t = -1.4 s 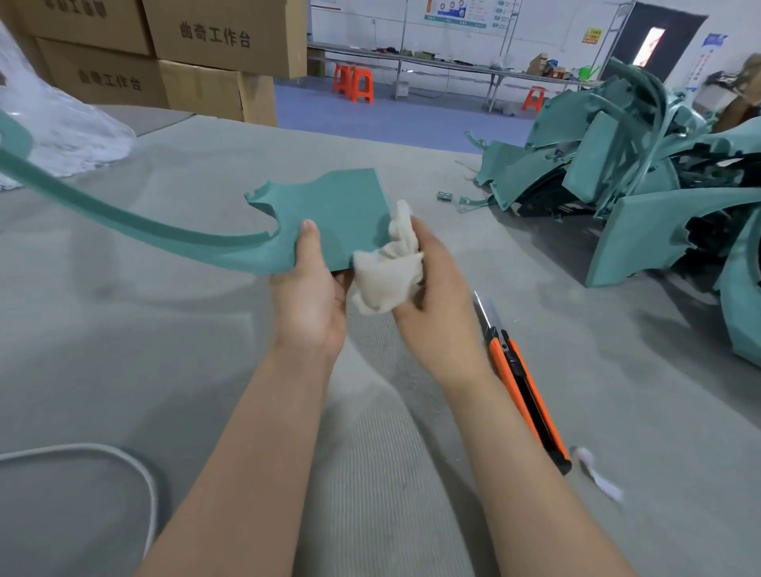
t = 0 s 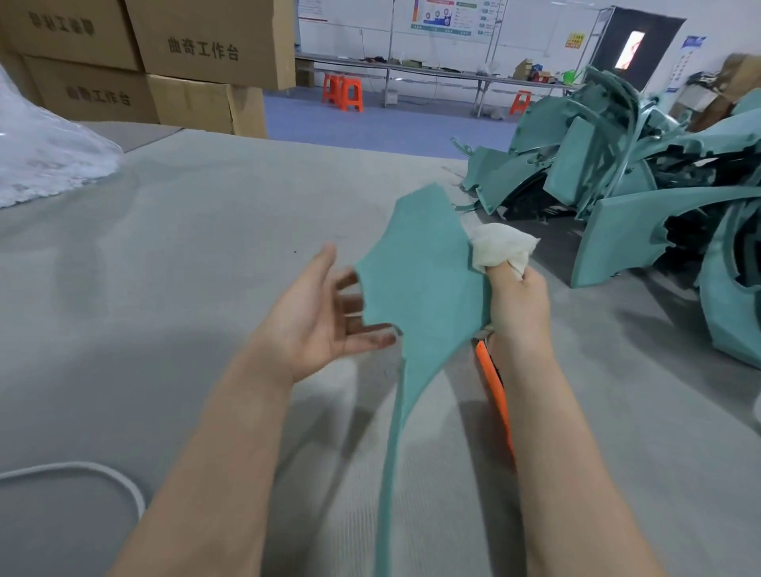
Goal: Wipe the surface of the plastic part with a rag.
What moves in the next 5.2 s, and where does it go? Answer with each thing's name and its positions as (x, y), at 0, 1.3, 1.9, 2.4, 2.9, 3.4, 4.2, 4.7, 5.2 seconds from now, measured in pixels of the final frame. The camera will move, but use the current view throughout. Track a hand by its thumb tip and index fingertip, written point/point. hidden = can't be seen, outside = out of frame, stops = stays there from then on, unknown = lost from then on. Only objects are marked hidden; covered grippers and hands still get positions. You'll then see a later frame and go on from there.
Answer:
teal plastic part with curved arm: (422, 280) (314, 142) (398, 202) (423, 229) (414, 224) (402, 252) (419, 293) (415, 293) (439, 251)
off-white rag: (502, 247) (484, 208) (413, 244) (465, 243) (381, 247) (445, 257) (497, 282) (506, 267) (534, 284)
left hand: (351, 251)/(397, 270) (289, 166)/(298, 131) (400, 256)/(412, 214) (395, 229)/(406, 263) (347, 208)/(389, 233) (367, 219)/(373, 271) (389, 232)/(378, 284) (379, 218)/(377, 268) (437, 270)/(406, 328)
right hand: (475, 252)/(474, 268) (462, 219)/(495, 171) (401, 245)/(440, 193) (452, 252)/(484, 229) (341, 275)/(367, 221) (433, 265)/(424, 266) (495, 262)/(463, 274) (493, 253)/(459, 271) (522, 273)/(494, 273)

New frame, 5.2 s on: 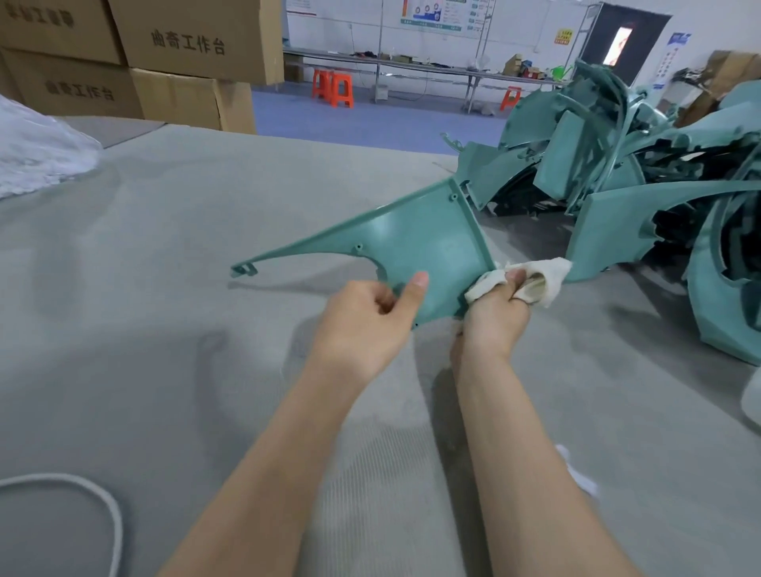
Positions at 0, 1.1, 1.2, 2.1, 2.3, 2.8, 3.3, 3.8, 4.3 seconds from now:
teal plastic part with curved arm: (428, 247) (390, 311) (388, 314) (412, 340) (455, 291) (373, 283) (361, 258) (355, 252) (330, 247)
off-white rag: (523, 281) (472, 274) (480, 252) (467, 234) (520, 249) (455, 243) (436, 249) (427, 250) (360, 247)
left hand: (425, 268)/(395, 327) (393, 289)/(400, 273) (390, 295)/(398, 282) (405, 297)/(417, 303) (467, 317)/(468, 284) (339, 229)/(377, 242) (366, 263)/(371, 259) (354, 255)/(362, 251) (343, 256)/(376, 254)
right hand: (512, 269)/(484, 270) (478, 243)/(437, 274) (478, 232)/(443, 258) (448, 234)/(440, 273) (506, 241)/(477, 258) (437, 245)/(436, 260) (422, 255)/(410, 271) (408, 254)/(399, 270) (359, 263)/(359, 218)

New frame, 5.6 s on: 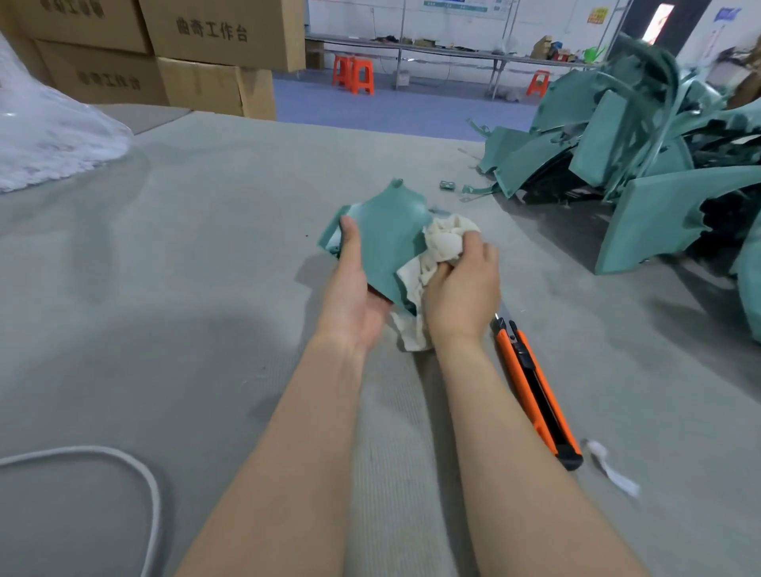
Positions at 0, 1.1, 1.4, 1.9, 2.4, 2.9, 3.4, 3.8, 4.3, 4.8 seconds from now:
teal plastic part with curved arm: (388, 236) (401, 256) (415, 268) (401, 249) (390, 244) (388, 255) (384, 268) (376, 266) (366, 265) (363, 247)
off-white rag: (432, 256) (471, 194) (508, 196) (558, 224) (495, 234) (504, 259) (513, 274) (518, 279) (514, 275) (505, 275)
left hand: (356, 218)/(402, 225) (389, 191)/(407, 218) (416, 201)/(431, 222) (355, 182)/(377, 202) (348, 190)/(378, 198) (343, 191)/(377, 198) (341, 203)/(366, 222) (333, 206)/(362, 224) (325, 212)/(353, 227) (311, 201)/(345, 209)
right hand: (452, 257)/(452, 241) (465, 201)/(448, 191) (498, 193)/(474, 216) (571, 219)/(558, 215) (477, 228)/(460, 235) (508, 234)/(518, 246) (521, 270)/(547, 281) (520, 267)/(533, 269) (524, 257)/(519, 258) (509, 257)/(515, 251)

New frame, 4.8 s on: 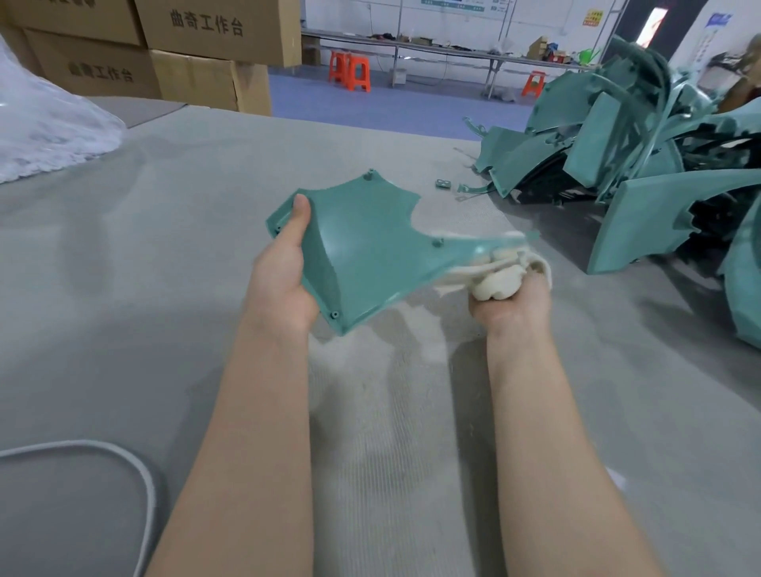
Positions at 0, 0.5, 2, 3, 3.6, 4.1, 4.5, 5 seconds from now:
teal plastic part with curved arm: (359, 244) (321, 224) (350, 203) (375, 239) (322, 198) (395, 214) (338, 162) (386, 157)
off-white rag: (499, 274) (408, 279) (406, 298) (485, 288) (380, 281) (458, 256) (379, 246) (397, 258)
left hand: (308, 197)/(342, 206) (254, 198)/(278, 203) (364, 210)/(361, 200) (359, 240)/(378, 220) (308, 191)/(338, 189) (382, 214)/(398, 216) (337, 189)/(354, 191) (381, 185)/(397, 195)
right hand: (504, 256)/(510, 249) (419, 209)/(381, 246) (402, 256)/(409, 254) (495, 250)/(501, 252) (379, 230)/(373, 250) (472, 201)/(465, 232) (387, 226)/(361, 245) (407, 233)/(390, 245)

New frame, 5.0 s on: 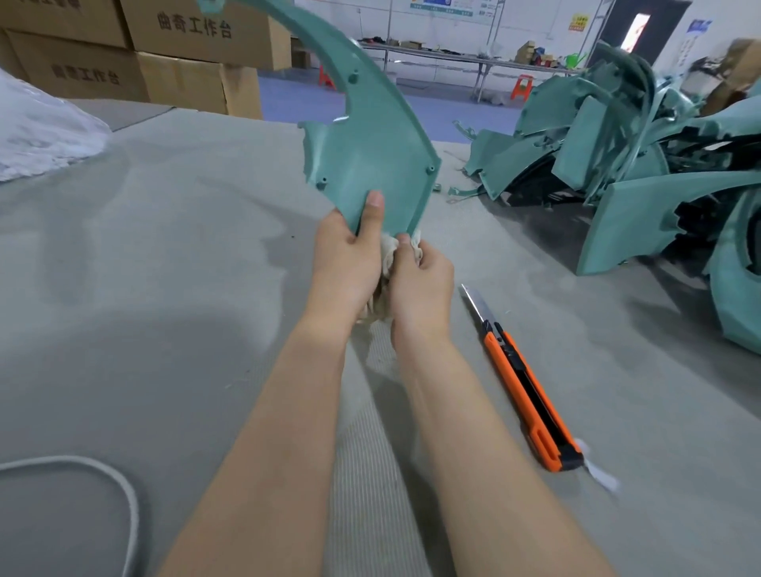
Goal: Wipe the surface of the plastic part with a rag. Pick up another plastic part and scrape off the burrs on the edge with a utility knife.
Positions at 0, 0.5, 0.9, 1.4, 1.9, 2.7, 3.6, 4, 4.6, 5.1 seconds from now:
teal plastic part with curved arm: (375, 161) (466, 200) (364, 182) (412, 192) (402, 226) (186, 150) hidden hidden hidden hidden
off-white rag: (388, 262) (460, 275) (411, 242) (435, 256) (454, 256) (418, 298) stops
left hand: (371, 189)/(386, 198) (453, 241)/(443, 261) (376, 213)/(386, 217) (416, 220)/(416, 243) (407, 242)/(420, 253) (213, 165)/(236, 184) outside unknown
right hand: (397, 237)/(380, 249) (471, 250)/(454, 250) (418, 229)/(404, 217) (446, 248)/(428, 249) (455, 247)/(437, 252) (435, 205)/(451, 191) unknown

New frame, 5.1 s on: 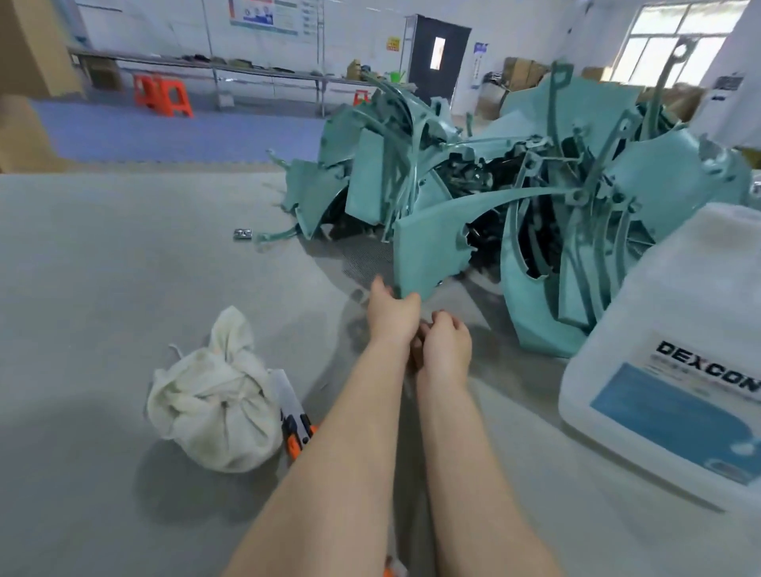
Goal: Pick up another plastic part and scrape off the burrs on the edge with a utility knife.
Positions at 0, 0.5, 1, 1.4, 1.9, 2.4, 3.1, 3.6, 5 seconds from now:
teal plastic part with curved arm: (430, 246) (300, 211) (103, 350) (55, 327) outside outside outside outside (24, 403)
orange and black utility knife: (303, 440) (303, 440) (303, 440) (303, 440) (303, 440) hidden hidden (366, 467) (241, 333)
left hand: (412, 298)/(385, 278) (258, 214)/(269, 228) outside (71, 382)/(107, 364) outside outside outside outside (21, 447)/(38, 441)
right hand: (429, 320)/(429, 312) (434, 292)/(427, 294) (188, 368)/(176, 368) (122, 379)/(144, 371) (168, 356)/(162, 341) (105, 437)/(86, 467) (188, 395)/(206, 416) (275, 480)/(314, 424) (169, 342)/(190, 367)

